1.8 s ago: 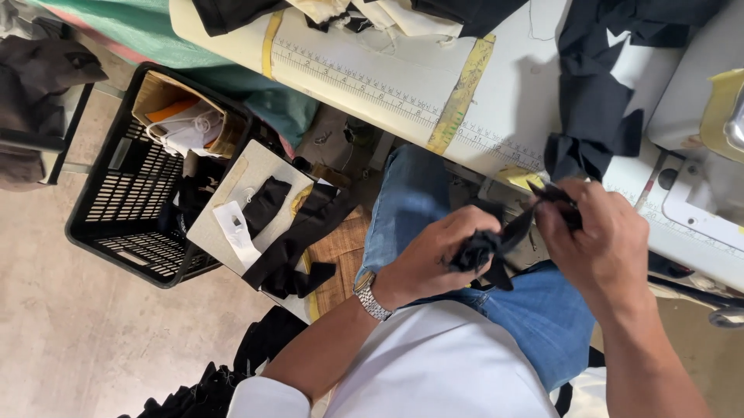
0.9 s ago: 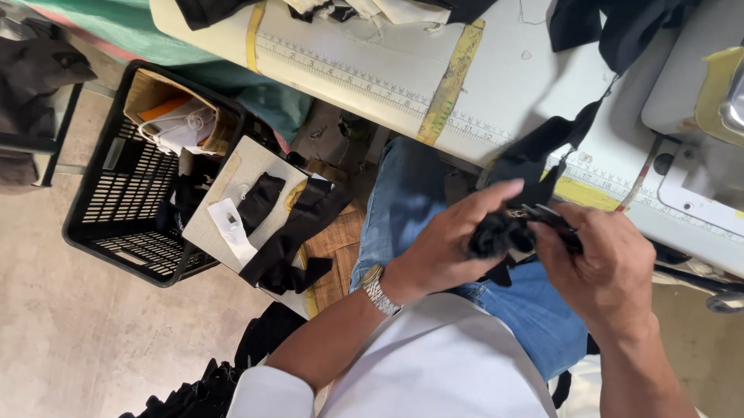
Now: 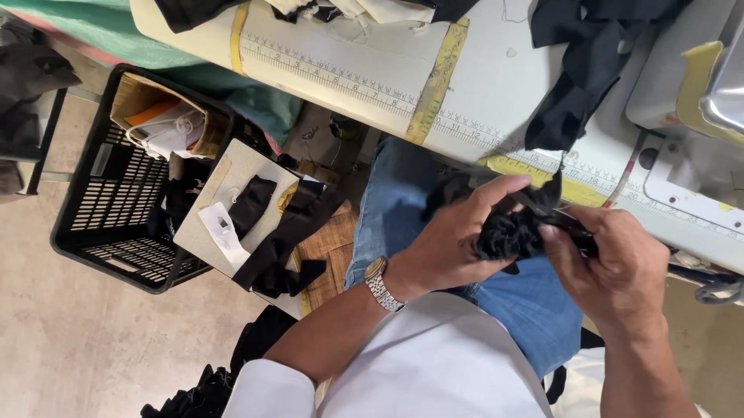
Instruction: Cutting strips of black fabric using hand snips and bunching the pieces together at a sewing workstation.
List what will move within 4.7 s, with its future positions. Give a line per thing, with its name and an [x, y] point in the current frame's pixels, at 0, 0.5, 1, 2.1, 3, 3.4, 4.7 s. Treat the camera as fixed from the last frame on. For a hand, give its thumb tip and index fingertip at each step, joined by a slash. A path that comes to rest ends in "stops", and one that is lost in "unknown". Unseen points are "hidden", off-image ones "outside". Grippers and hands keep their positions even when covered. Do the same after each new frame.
black thread snips: [572, 229] [589, 212] [554, 229] [568, 245] [570, 243] [547, 245] [561, 174]
chain of black fabric strips: [578, 87] [571, 106] [577, 91] [549, 152] [546, 164] [547, 163] [583, 43]
bunch of black fabric pieces: [507, 236] [485, 247] [509, 243] [485, 283] [503, 251] [506, 259] [499, 245]
left hand: [516, 255]/[521, 176] [495, 254]/[502, 223] [520, 251]/[527, 228] [499, 300]/[517, 268] [504, 270]/[506, 243] [514, 278]/[520, 239] [501, 268]/[509, 235]
right hand: [547, 229]/[569, 215] [569, 217]/[589, 218] [551, 231]/[556, 225] [547, 248]/[569, 237] [550, 245]/[575, 237] [549, 250]/[560, 244] [563, 174]/[570, 187]

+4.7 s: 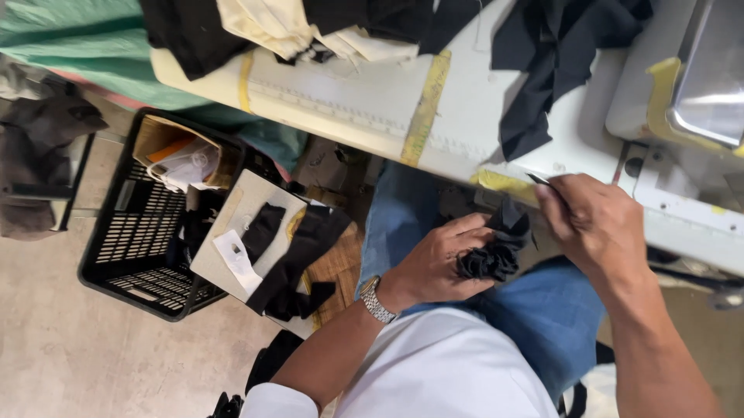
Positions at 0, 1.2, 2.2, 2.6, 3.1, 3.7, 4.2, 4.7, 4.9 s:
black thread snips: [546, 188] [617, 180] [566, 198] [542, 203] [531, 222] [533, 210] [550, 202] [527, 238] [539, 229]
chain of black fabric strips: [552, 70] [563, 61] [525, 103] [508, 104] [515, 109] [514, 97] [541, 92] [534, 148] [532, 148]
bunch of black fabric pieces: hidden hidden [491, 210] [489, 252] [491, 237] [490, 245] [474, 215] [491, 239] [498, 238]
left hand: [494, 279]/[499, 248] [539, 177]/[527, 169] [485, 226]/[494, 203] [481, 261]/[488, 246] [482, 246]/[495, 190] [475, 250]/[499, 227] [465, 232]/[494, 209] [499, 243]/[516, 196] [505, 242]/[510, 208]
right hand: [548, 188]/[556, 200] [602, 180]/[615, 176] [557, 206]/[566, 206] [525, 210]/[551, 198] [521, 225]/[538, 218] [517, 212]/[536, 203] [537, 208]/[551, 209] [515, 240]/[536, 229] [545, 235]/[550, 236]

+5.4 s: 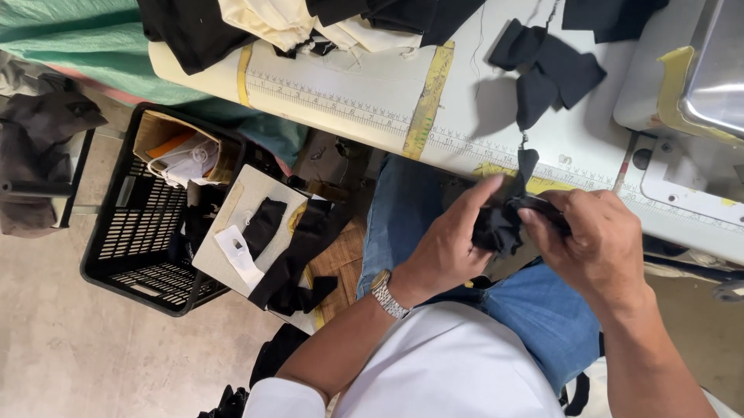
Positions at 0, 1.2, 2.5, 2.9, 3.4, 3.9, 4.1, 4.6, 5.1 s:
black thread snips: [542, 210] [557, 200] [533, 229] [550, 191] [551, 219] [567, 214] [546, 222] [536, 198] [539, 216]
chain of black fabric strips: [546, 81] [548, 99] [557, 98] [553, 103] [560, 123] [565, 139] [546, 133] [558, 79] [561, 81]
bunch of black fabric pieces: [496, 230] [490, 244] [508, 244] [497, 264] [504, 236] [509, 242] [513, 235] [499, 273] [492, 282]
left hand: [497, 240]/[502, 183] [465, 247]/[484, 243] [517, 256]/[510, 229] [491, 291]/[508, 254] [514, 236]/[520, 215] [513, 259]/[513, 202] [522, 244]/[526, 222] [497, 291]/[498, 257] [499, 297]/[497, 263]
right hand: [526, 212]/[547, 202] [542, 206]/[565, 209] [533, 232]/[546, 233] [543, 194]/[561, 190] [560, 222]/[567, 225] [545, 216]/[568, 210] [548, 226]/[557, 224] [526, 205]/[547, 198] [529, 223]/[546, 215]

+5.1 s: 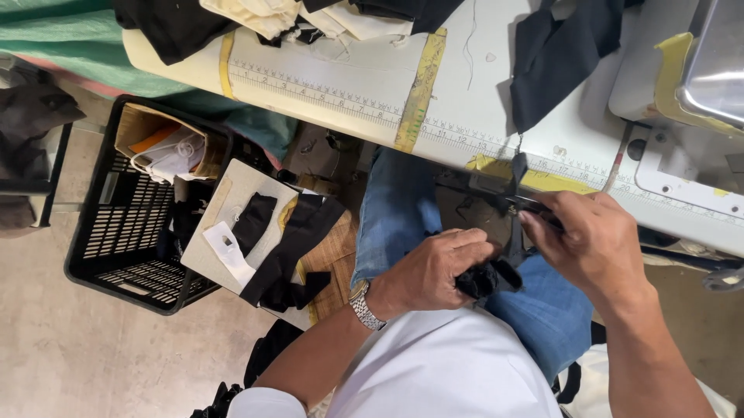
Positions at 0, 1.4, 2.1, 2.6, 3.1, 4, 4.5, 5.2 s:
black thread snips: [535, 209] [613, 136] [626, 144] [508, 227] [486, 250] [511, 210] [563, 194] [559, 203]
chain of black fabric strips: [558, 70] [587, 41] [588, 59] [565, 123] [558, 129] [556, 123] [557, 104] [551, 97]
bunch of black fabric pieces: hidden hidden hidden [444, 237] [450, 259] [459, 241] [484, 209] [502, 199]
left hand: [495, 293]/[493, 258] outside [551, 155]/[535, 146] [456, 244]/[451, 225] [454, 273]/[451, 242] [461, 242]/[476, 229] [473, 223]/[490, 202] [491, 213]/[506, 183]
right hand: [525, 216]/[542, 208] [593, 140]/[610, 137] [613, 146]/[626, 147] [501, 232]/[518, 228] [483, 258]/[498, 254] [504, 217]/[527, 211] [551, 202]/[568, 207] [549, 197]/[559, 209]

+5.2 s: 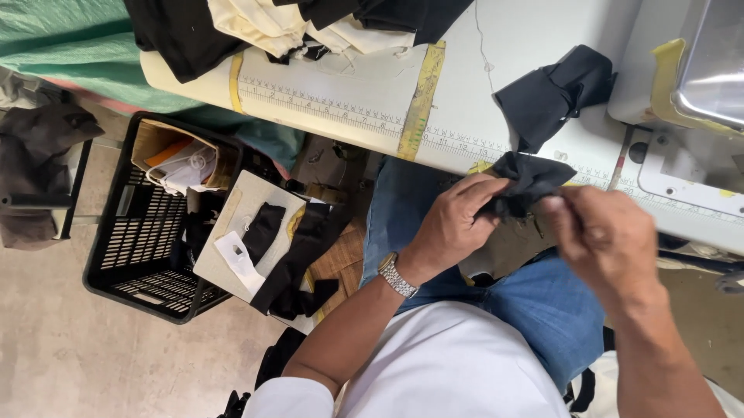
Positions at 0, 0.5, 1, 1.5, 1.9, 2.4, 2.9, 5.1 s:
black thread snips: [563, 202] [534, 183] [633, 170] [554, 165] [589, 173] [702, 205] [666, 276] hidden
chain of black fabric strips: [552, 99] [538, 121] [546, 127] [540, 127] [553, 121] hidden hidden hidden
bunch of black fabric pieces: [506, 200] [493, 204] [524, 186] [511, 197] [551, 174] [439, 3] outside hidden
left hand: [495, 213]/[509, 183] [490, 222]/[505, 206] [509, 199]/[533, 176] [500, 220]/[518, 195] [540, 194]/[585, 135] outside outside [592, 162]/[579, 125]
right hand: [552, 197]/[563, 209] [525, 190]/[541, 179] [619, 179]/[622, 172] [548, 172]/[573, 177] [578, 177]/[593, 175] [684, 200]/[680, 205] [676, 283]/[659, 272] outside

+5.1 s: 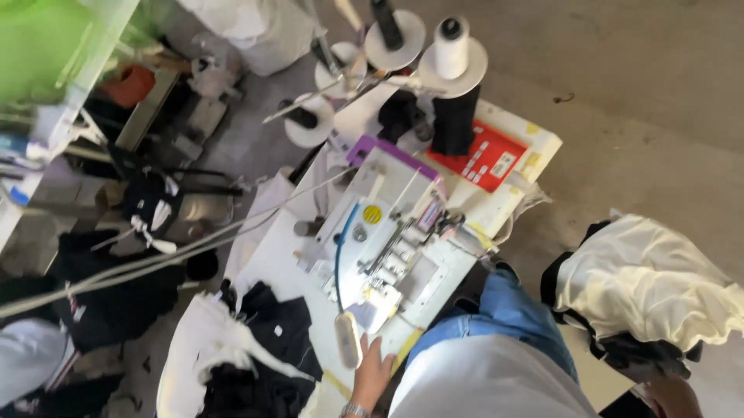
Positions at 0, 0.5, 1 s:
left hand: [390, 355]/[377, 339] [409, 353]/[410, 345] [516, 222]/[523, 219]
right hand: [649, 374]/[645, 379] [618, 319]/[617, 331] [681, 187]/[675, 195]

